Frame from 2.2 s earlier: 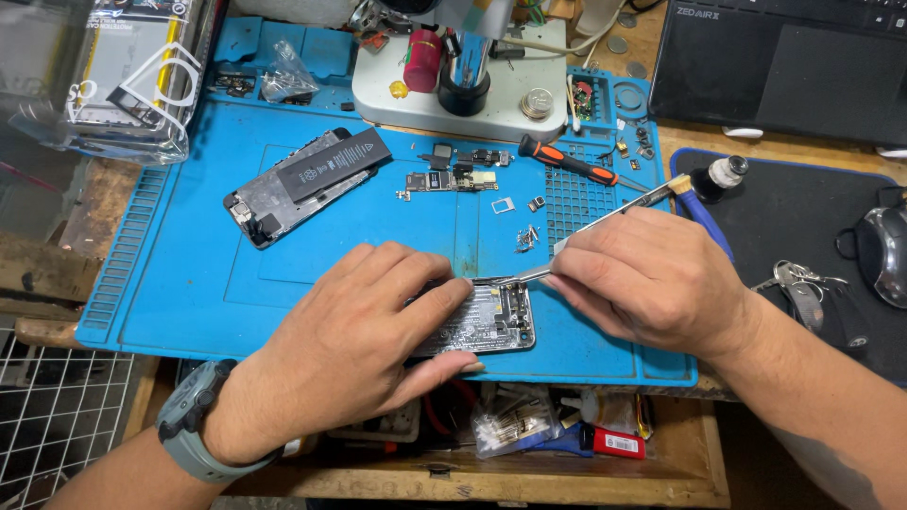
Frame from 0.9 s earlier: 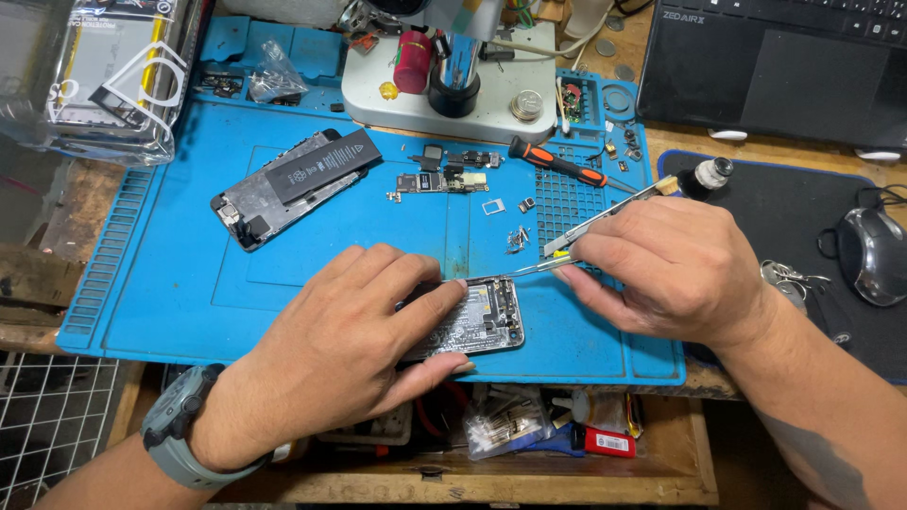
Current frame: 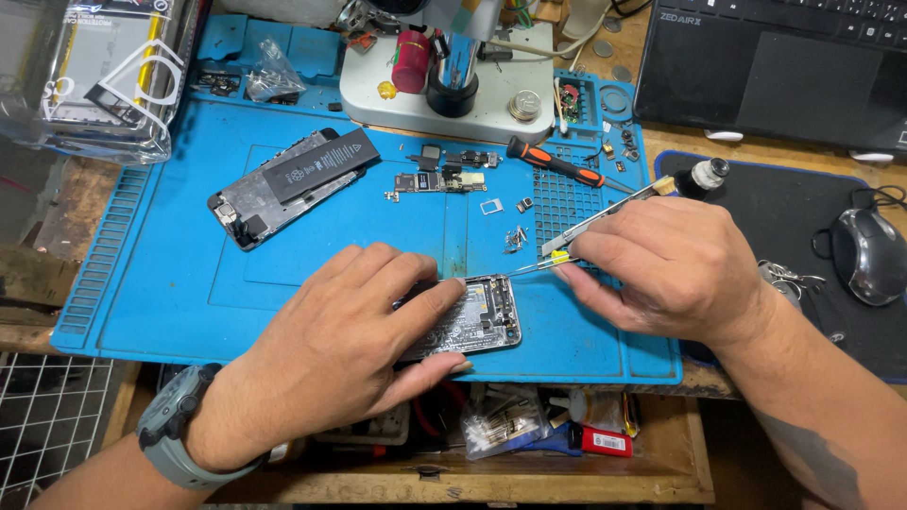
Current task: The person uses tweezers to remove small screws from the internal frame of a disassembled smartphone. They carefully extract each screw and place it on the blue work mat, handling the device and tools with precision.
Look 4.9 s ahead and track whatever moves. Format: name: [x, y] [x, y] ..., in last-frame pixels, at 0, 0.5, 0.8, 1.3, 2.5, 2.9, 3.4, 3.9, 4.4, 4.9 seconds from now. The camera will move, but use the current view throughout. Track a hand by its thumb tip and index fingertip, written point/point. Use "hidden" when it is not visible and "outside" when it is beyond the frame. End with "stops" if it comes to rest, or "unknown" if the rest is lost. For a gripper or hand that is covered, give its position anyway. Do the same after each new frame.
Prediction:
silver phone housing: [449, 316] [448, 316] [447, 316] [448, 311] [461, 332] [480, 356] [481, 361] [486, 361] [515, 376] [513, 369]
metal tweezers: [563, 261] [563, 261] [563, 262] [641, 181] [608, 310] stops
slim metal utility knife: [602, 217] [602, 217] [602, 217] [602, 217] [583, 226] [600, 232] [608, 206] [687, 108] [557, 209] [601, 253]
black screwdriver with yellow cap: [567, 255] [567, 255] [567, 255] [567, 255] [567, 255] [609, 265] [586, 250] stops
left hand: [459, 362]/[454, 287] [457, 365]/[452, 287] [456, 366]/[452, 282] [453, 358]/[433, 281] [418, 402]/[438, 355] [431, 421]/[456, 381] [440, 422]/[459, 389] [444, 412]/[468, 376] [484, 409]/[504, 375] [475, 404]/[503, 366]
right hand: [564, 264]/[582, 250] [563, 266]/[582, 251] [562, 267]/[584, 252] [639, 176]/[663, 163] [630, 233]/[586, 205] [641, 233]/[604, 218] [625, 200]/[621, 180] [693, 134]/[684, 99] [583, 223]/[550, 186] [537, 276]/[536, 257]

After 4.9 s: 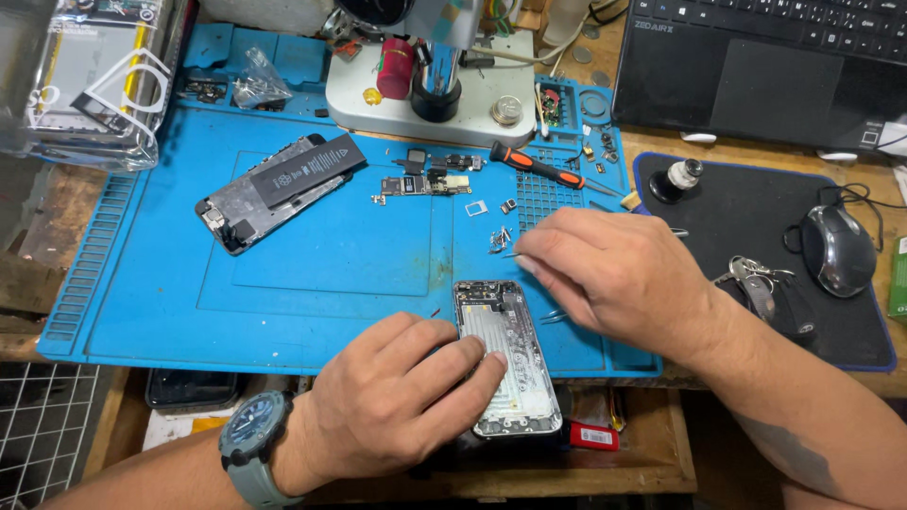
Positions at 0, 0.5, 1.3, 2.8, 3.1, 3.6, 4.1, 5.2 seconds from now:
slim metal utility knife: [588, 245] [592, 255] [548, 272] [542, 272] [544, 254] [601, 261] [603, 259] [598, 266]
left hand: [468, 394]/[496, 356] [468, 392]/[496, 351] [459, 388]/[483, 346] [486, 387]/[493, 362] [483, 392]/[498, 363] [468, 403]/[490, 360] [482, 412]/[490, 376] [475, 414]/[486, 376]
right hand: [527, 268]/[526, 249] [519, 291]/[508, 264] [552, 311]/[511, 272] [555, 303]/[506, 270] [565, 277]/[535, 253] [557, 292]/[528, 271] [560, 299]/[527, 273] [561, 299]/[522, 274]

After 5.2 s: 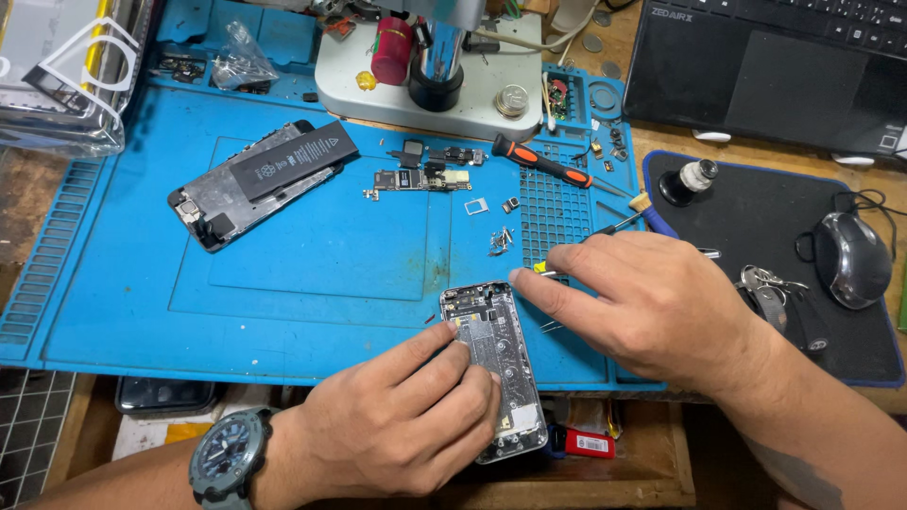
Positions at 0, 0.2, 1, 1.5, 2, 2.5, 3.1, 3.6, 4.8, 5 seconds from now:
slim metal utility knife: [602, 269] [601, 270] [601, 269] [605, 268] [588, 281] [569, 279] [565, 256] [565, 257] [632, 225] [608, 225]
bunch of keys with black fob: [775, 299] [775, 299] [775, 299] [775, 299] [774, 318] [768, 314] [787, 290] stops
left hand: [469, 424]/[483, 384] [469, 422]/[481, 382] [471, 415]/[487, 375] [481, 419]/[498, 370] [493, 457]/[495, 370] [509, 481]/[496, 367] [512, 474]/[498, 372] [511, 473]/[502, 372] [509, 472]/[498, 350] [491, 454]/[488, 329]
right hand: [563, 304]/[522, 277] [563, 305]/[521, 276] [563, 305]/[522, 276] [559, 303]/[522, 274] [564, 327]/[522, 286] [567, 313]/[513, 280] [568, 286]/[506, 263] [567, 289]/[512, 267] [572, 265]/[544, 234] [598, 258]/[568, 224]

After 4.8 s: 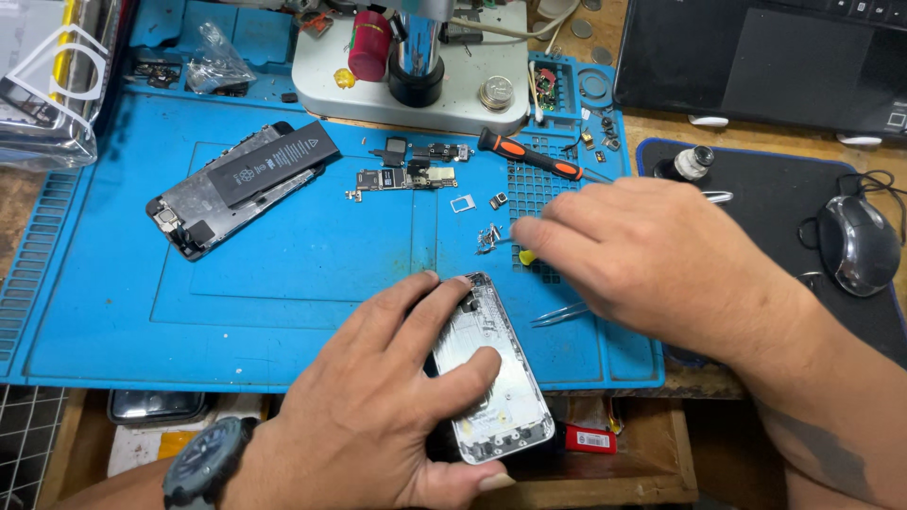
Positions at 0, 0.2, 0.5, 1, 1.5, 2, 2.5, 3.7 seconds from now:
silver phone housing: [486, 368] [478, 359] [466, 359] [467, 365] [470, 373] [476, 378] [478, 376] [430, 382]
metal tweezers: [564, 313] [564, 313] [564, 313] [564, 313] [564, 313] [564, 313] [564, 313] [503, 308]
slim metal utility knife: [616, 220] [592, 221] [557, 222] [598, 227] [589, 235] [618, 222] [666, 246] [658, 212]
left hand: [501, 476]/[486, 351] [479, 459]/[475, 331] [462, 446]/[467, 328] [467, 461]/[467, 339] [480, 476]/[464, 349] [489, 476]/[454, 355] [487, 474]/[451, 340] [419, 462]/[417, 333]
right hand: [560, 262]/[530, 231] [587, 254]/[554, 220] [593, 260]/[549, 226] [560, 295]/[512, 267] [547, 295]/[502, 265] [575, 283]/[530, 246] [700, 275]/[650, 240] [572, 313]/[520, 288]

